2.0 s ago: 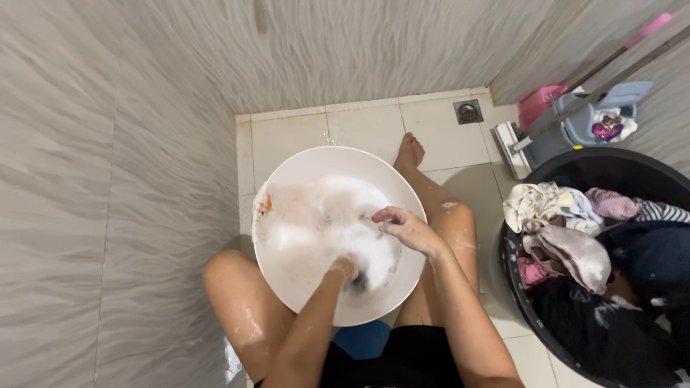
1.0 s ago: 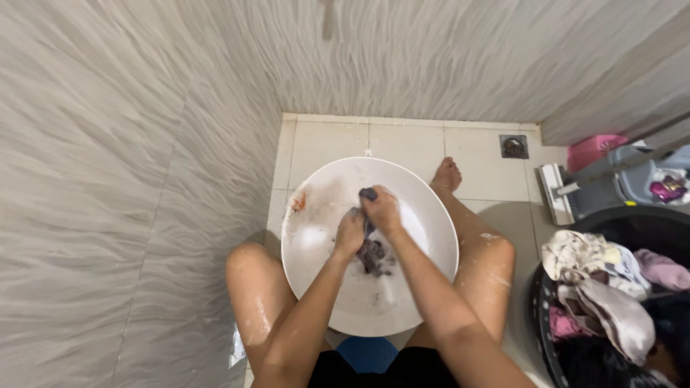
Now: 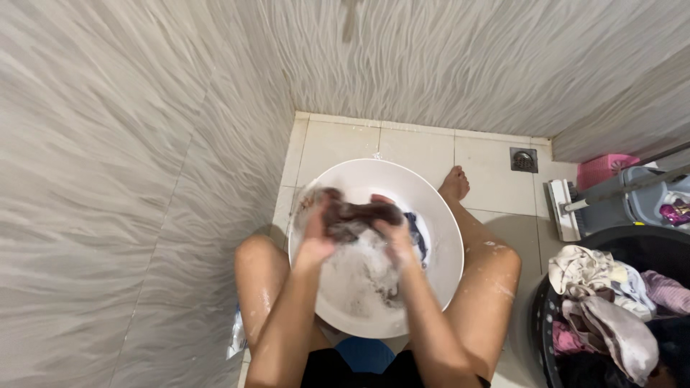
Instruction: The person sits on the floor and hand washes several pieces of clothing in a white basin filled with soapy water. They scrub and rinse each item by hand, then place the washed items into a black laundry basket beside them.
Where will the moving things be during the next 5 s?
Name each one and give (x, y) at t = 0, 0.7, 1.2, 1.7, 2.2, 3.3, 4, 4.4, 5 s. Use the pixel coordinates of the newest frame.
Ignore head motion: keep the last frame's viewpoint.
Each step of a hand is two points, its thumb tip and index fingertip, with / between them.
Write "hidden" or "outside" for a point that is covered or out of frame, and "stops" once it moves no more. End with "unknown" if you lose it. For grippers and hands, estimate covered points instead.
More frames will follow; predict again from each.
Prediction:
reddish-brown underwear: (358, 216) (374, 224) (367, 209) (339, 246) (361, 255) (378, 265) (362, 234) (364, 250) (370, 279)
left hand: (328, 196)/(341, 195) (350, 207)/(360, 214) (310, 214)/(311, 214) (343, 291)/(333, 286) (363, 244)/(361, 235) (394, 220)/(394, 221) (359, 201)/(366, 203) (353, 214)/(357, 220) (354, 260)/(352, 259)
right hand: (370, 226)/(370, 208) (401, 187)/(403, 195) (429, 182)/(419, 182) (376, 296)/(380, 295) (360, 223)/(352, 231) (380, 238)/(371, 223) (363, 202)/(358, 208) (378, 240)/(376, 235) (413, 254)/(413, 255)

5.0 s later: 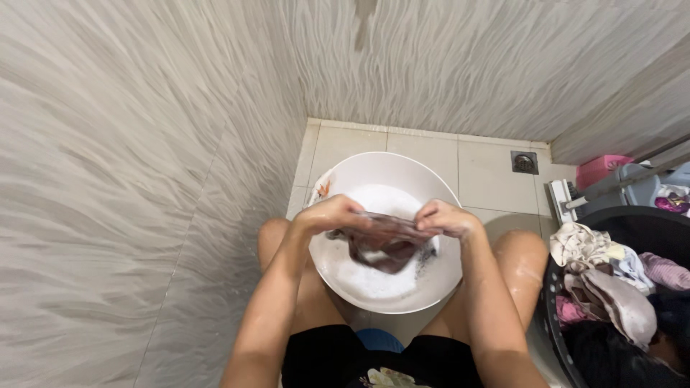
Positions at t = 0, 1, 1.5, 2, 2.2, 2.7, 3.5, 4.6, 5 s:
reddish-brown underwear: (382, 241) (387, 240) (359, 229) (372, 237) (364, 223) (400, 224) (394, 220) (375, 210) (388, 224)
left hand: (367, 225)/(365, 227) (390, 234)/(380, 251) (355, 260)/(349, 245) (355, 230)/(358, 231) (376, 202)/(382, 204) (402, 198)/(407, 210) (396, 207)/(401, 216) (377, 186)/(385, 191) (404, 204)/(406, 211)
right hand: (419, 227)/(419, 230) (411, 159)/(414, 166) (391, 252)/(394, 254) (402, 230)/(404, 230) (362, 203)/(363, 201) (403, 173)/(405, 184) (391, 172)/(393, 183) (383, 181)/(379, 189) (385, 177)/(378, 192)

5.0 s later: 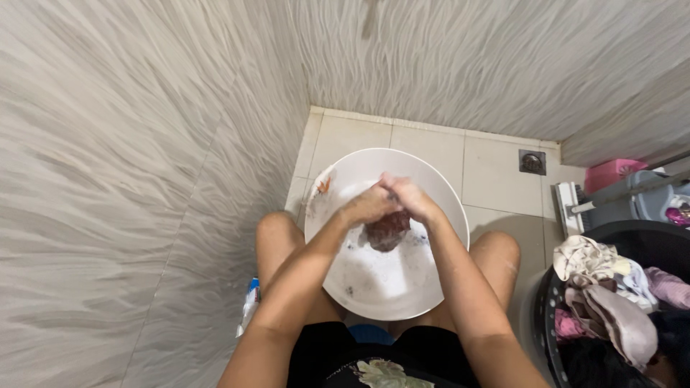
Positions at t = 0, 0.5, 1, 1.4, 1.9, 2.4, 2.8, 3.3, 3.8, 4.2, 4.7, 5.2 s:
reddish-brown underwear: (387, 227) (377, 226) (397, 232) (369, 221) (379, 212) (376, 223) (376, 236) (384, 241) (395, 230) (390, 248) (389, 266) (374, 239)
left hand: (405, 208)/(407, 215) (385, 187)/(393, 201) (381, 252)/(374, 256) (396, 215)/(401, 217) (357, 191)/(377, 195) (372, 207)/(378, 204) (381, 219)/(381, 225) (360, 207)/(364, 216) (403, 207)/(411, 216) (365, 233)/(366, 247) (395, 239)/(399, 242) (341, 205)/(358, 208)
right hand: (386, 178)/(378, 193) (385, 198)/(381, 206) (444, 171)/(446, 188) (409, 239)/(397, 192) (377, 208)/(376, 202) (374, 203)/(375, 208) (384, 198)/(384, 196) (424, 226)/(417, 224) (408, 201)/(409, 200) (435, 197)/(441, 203) (418, 266)/(413, 219) (392, 238)/(393, 223)

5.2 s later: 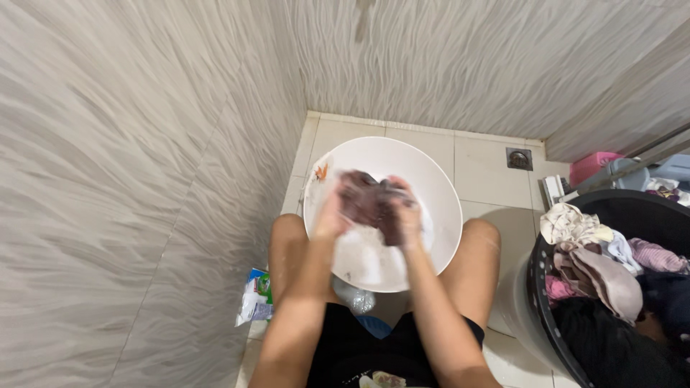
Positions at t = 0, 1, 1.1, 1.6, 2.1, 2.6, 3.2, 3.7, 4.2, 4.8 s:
reddish-brown underwear: (372, 205) (357, 213) (357, 221) (388, 248) (397, 223) (391, 234) (369, 215) (379, 221) (378, 225) (404, 229)
left hand: (341, 173)/(356, 176) (351, 199)/(349, 195) (365, 240)/(361, 238) (380, 237)/(371, 242) (401, 229)/(408, 239) (400, 236)/(399, 244) (363, 191)/(375, 191) (368, 199)/(377, 201) (352, 231)/(329, 215) (400, 221)/(404, 228)
right hand: (388, 203)/(389, 191) (408, 213)/(414, 211) (406, 226)/(408, 227) (410, 234)/(410, 238) (414, 176)/(409, 180) (413, 199)/(412, 187) (373, 193)/(369, 192) (393, 211)/(395, 210) (428, 189)/(419, 194) (418, 226)/(425, 190)

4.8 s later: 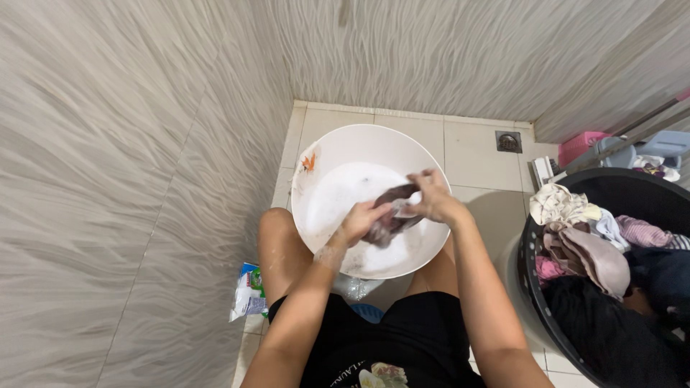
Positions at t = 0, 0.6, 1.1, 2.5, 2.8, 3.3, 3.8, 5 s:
reddish-brown underwear: (390, 214) (365, 207) (367, 204) (380, 220) (378, 210) (382, 213) (367, 199) hidden
left hand: (386, 207)/(390, 213) (353, 187)/(366, 186) (357, 185)/(367, 186) (341, 189)/(349, 193) (380, 189)/(388, 192) (390, 217)/(386, 219) (356, 165)/(364, 167) (343, 184)/(328, 173)
right hand: (404, 211)/(409, 174) (362, 199)/(363, 191) (373, 197)/(378, 201) (427, 203)/(427, 204) (373, 183)/(373, 193) (396, 164)/(402, 177) (389, 218)/(385, 211) (408, 211)/(405, 210)

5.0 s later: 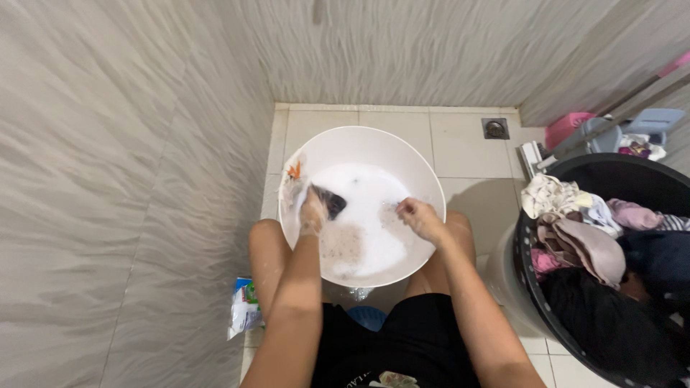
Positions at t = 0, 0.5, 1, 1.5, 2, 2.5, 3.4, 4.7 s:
dark blue-gray garment: (329, 202) (314, 225) (314, 225) (314, 225) hidden hidden hidden hidden
reddish-brown underwear: hidden (375, 258) (367, 215) (371, 237) (367, 224) (370, 223) (375, 218) (353, 201)
left hand: (332, 192)/(316, 181) (402, 247)/(400, 245) (376, 201)/(380, 201) (387, 206)/(387, 225) (333, 200)/(349, 208) (365, 195)/(376, 198) (359, 214)/(356, 205) (349, 195)/(360, 193)
right hand: (401, 215)/(398, 214) (376, 222)/(375, 234) (368, 185)/(368, 199) (396, 177)/(388, 192) (376, 210)/(374, 209) (352, 208)/(351, 206) (377, 238)/(361, 192) (353, 180)/(352, 187)

